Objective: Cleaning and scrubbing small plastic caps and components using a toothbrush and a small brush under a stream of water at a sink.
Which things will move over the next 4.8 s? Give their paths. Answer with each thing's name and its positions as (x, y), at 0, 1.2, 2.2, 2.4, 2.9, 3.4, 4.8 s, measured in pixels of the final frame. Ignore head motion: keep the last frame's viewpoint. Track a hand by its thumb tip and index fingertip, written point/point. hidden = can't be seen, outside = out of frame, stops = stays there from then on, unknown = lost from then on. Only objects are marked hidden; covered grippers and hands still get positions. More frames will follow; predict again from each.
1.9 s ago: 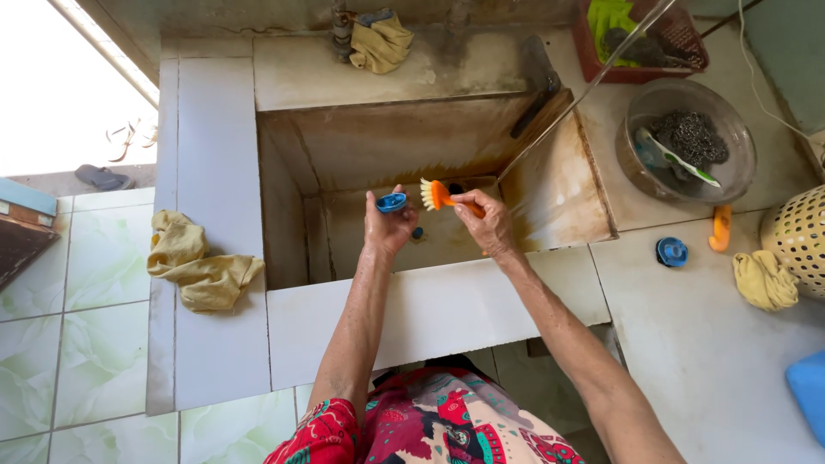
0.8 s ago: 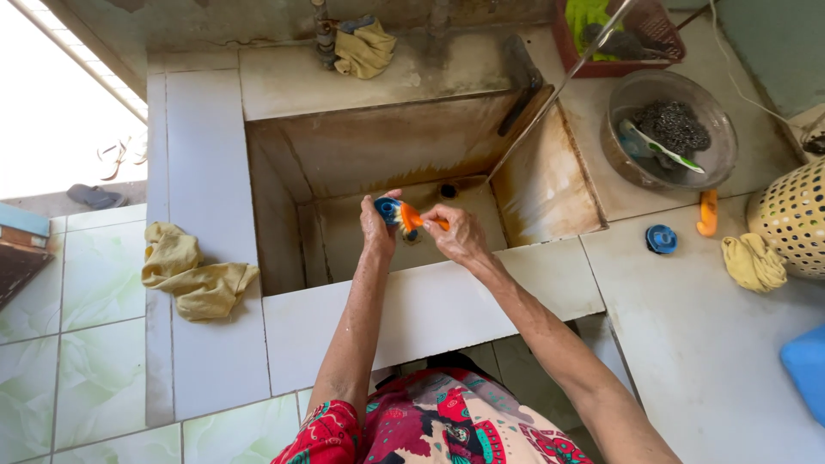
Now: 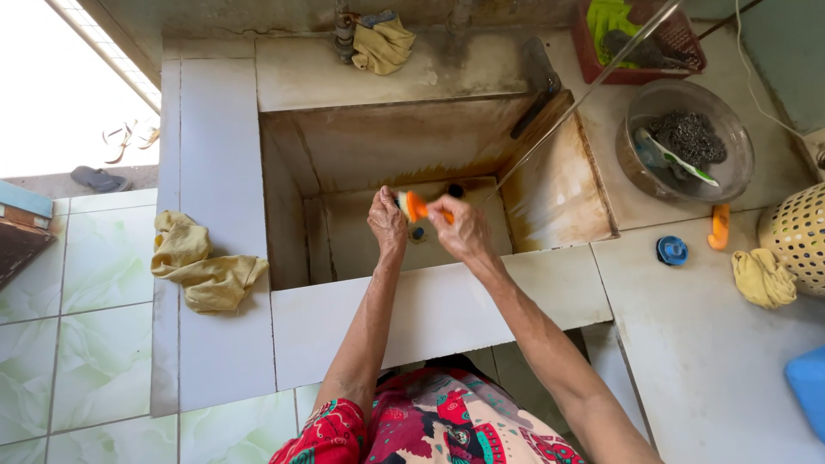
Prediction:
round blue plastic cap: (396, 201) (402, 211) (509, 166) (505, 164) (511, 166) (485, 189) (413, 199)
orange scrub brush with curved handle: (441, 215) (641, 191) (710, 187) stops
white and green toothbrush: (681, 161) (681, 161) (681, 161) (681, 161) (681, 161) (666, 157) (451, 231)
left hand: (384, 187)/(399, 200) (397, 201)/(400, 191) (498, 158)/(508, 148) (492, 161)/(503, 146) (507, 160)/(512, 149) (478, 180)/(489, 174) (386, 183)/(416, 179)
right hand: (429, 213)/(428, 210) (636, 193)/(642, 175) (518, 162)/(517, 162) (525, 155)/(526, 158) (528, 162)/(531, 158) (671, 161)/(667, 151) (459, 236)/(451, 223)

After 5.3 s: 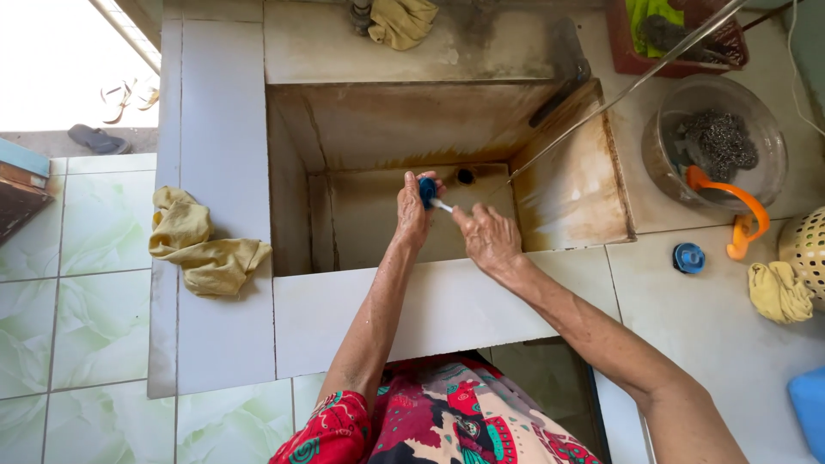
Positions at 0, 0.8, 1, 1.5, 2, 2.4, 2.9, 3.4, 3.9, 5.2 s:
round blue plastic cap: (427, 192) (429, 195) (431, 197) (430, 198) (419, 185) (421, 185) (435, 190) (444, 194) stops
white and green toothbrush: (458, 214) (469, 210) (470, 197) (472, 212) (439, 220) (443, 220) (481, 213) (473, 225) (487, 215) (486, 217)
left hand: (406, 173)/(433, 176) (406, 172)/(437, 182) (408, 172)/(441, 182) (407, 172)/(440, 185) (397, 170)/(418, 166) (403, 171)/(419, 166) (417, 170)/(441, 170) (436, 174)/(454, 180) (439, 173)/(456, 181) (434, 172)/(454, 169)
right hand: (471, 216)/(460, 208) (475, 218)/(469, 212) (474, 200)/(475, 200) (480, 221)/(471, 212) (438, 223)/(435, 212) (442, 220)/(440, 207) (485, 221)/(478, 207) (472, 221)/(468, 218) (492, 219)/(474, 204) (491, 222)/(486, 217)

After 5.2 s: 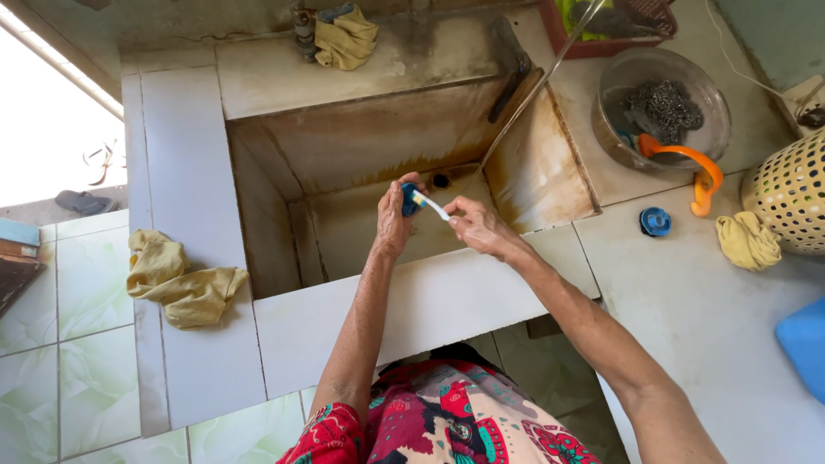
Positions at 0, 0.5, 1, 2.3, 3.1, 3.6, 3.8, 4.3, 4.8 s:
round blue plastic cap: (409, 198) (397, 199) (399, 206) (401, 210) (412, 218) (412, 209) (406, 207) (398, 206) (386, 212)
white and green toothbrush: (446, 217) (421, 224) (431, 227) (432, 225) (442, 218) (445, 210) (432, 217) (436, 230) (405, 228)
left hand: (394, 182)/(414, 177) (367, 185)/(398, 179) (363, 190)/(408, 197) (371, 187)/(413, 196) (388, 187)/(428, 209) (401, 190)/(416, 190) (391, 188)/(402, 184) (380, 179)/(388, 197) (368, 191)/(381, 206)
right hand: (455, 221)/(450, 216) (429, 229)/(419, 214) (444, 232)/(425, 220) (437, 231)/(429, 222) (450, 224)/(436, 214) (451, 213)/(444, 207) (436, 224)/(431, 217) (441, 235)/(437, 226) (409, 232)/(395, 206)

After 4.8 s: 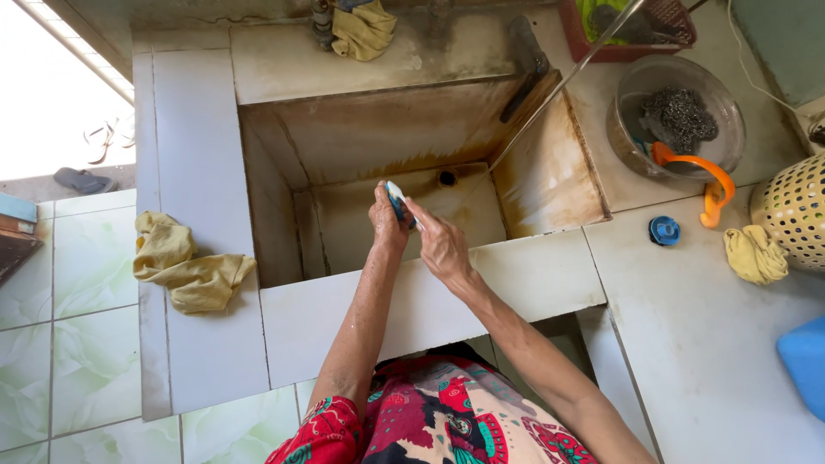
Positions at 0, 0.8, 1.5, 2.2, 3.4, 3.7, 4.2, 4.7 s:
round blue plastic cap: (396, 204) (390, 215) (395, 210) (395, 207) (486, 181) (488, 173) (488, 172) (508, 160)
white and green toothbrush: (416, 220) (414, 239) (430, 236) (426, 235) (528, 194) (551, 210) (563, 207) (567, 205)
left hand: (380, 181)/(391, 197) (376, 199)/(393, 212) (376, 187)/(395, 200) (377, 192)/(398, 203) (472, 154)/(488, 174) (476, 150)/(492, 170) (474, 157)/(492, 162) (492, 128)/(518, 151)
right hand: (420, 225)/(408, 198) (423, 253)/(406, 229) (438, 243)/(426, 222) (432, 242)/(417, 221) (533, 205)/(530, 173) (551, 225)/(548, 197) (566, 222)/(565, 194) (569, 223)/(567, 193)

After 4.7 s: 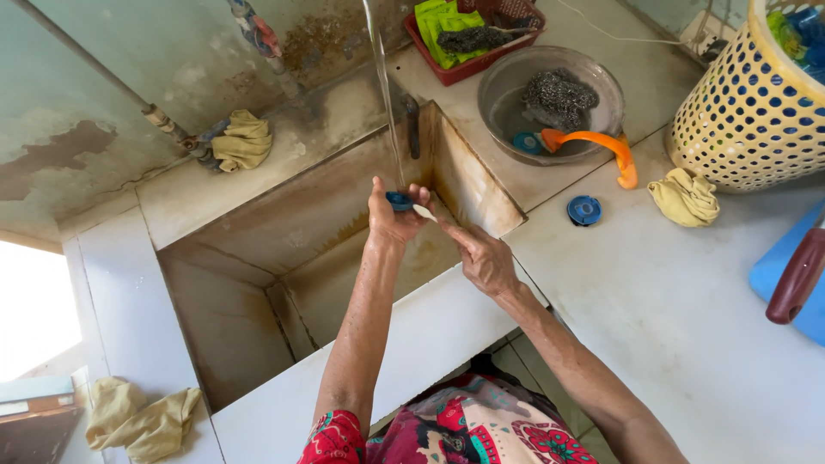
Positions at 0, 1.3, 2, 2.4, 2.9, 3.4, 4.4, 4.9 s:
round blue plastic cap: (400, 201) (403, 209) (403, 196) (402, 198) (396, 206) (403, 215) (401, 219) (405, 222)
white and green toothbrush: (447, 229) (439, 231) (444, 231) (442, 227) (431, 247) (413, 222) stops
left hand: (372, 181)/(404, 189) (388, 190)/(398, 193) (387, 175)/(401, 180) (383, 176)/(400, 181) (371, 176)/(388, 193) (365, 185)/(391, 198) (365, 188)/(400, 182) (375, 197)/(412, 176)
right hand: (460, 243)/(441, 221) (445, 241)/(436, 215) (449, 241)/(439, 216) (449, 238)/(441, 212) (439, 258)/(427, 233) (422, 235)/(412, 210) (425, 241)/(420, 218) (410, 236)/(413, 219)

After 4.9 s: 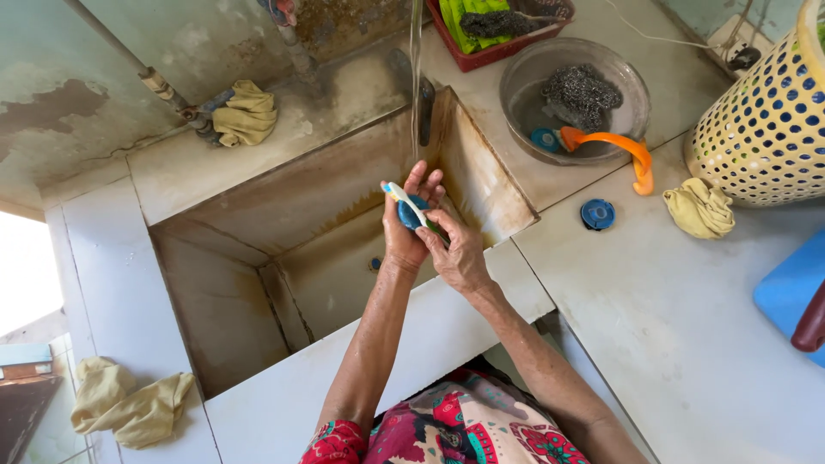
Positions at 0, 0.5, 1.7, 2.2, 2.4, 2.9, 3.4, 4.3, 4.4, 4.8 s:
white and green toothbrush: (424, 222) (433, 214) (429, 237) (443, 236) (440, 242) (453, 243) (448, 272) (438, 247) (435, 249) (440, 235)
left hand: (383, 184)/(423, 164) (377, 189)/(406, 162) (390, 192)/(413, 165) (383, 188)/(406, 160) (382, 190)/(406, 162) (419, 197)/(446, 190) (409, 168)/(438, 165) (399, 179)/(415, 186) (401, 180)/(417, 188) (399, 183)/(411, 194)
right hand: (419, 230)/(423, 212) (439, 225)/(433, 200) (432, 243)/(418, 221) (450, 248)/(437, 222) (448, 255)/(434, 229) (460, 251)/(444, 232) (454, 281)/(440, 266) (440, 246)/(430, 234) (442, 240)/(429, 231) (447, 238)/(431, 228)

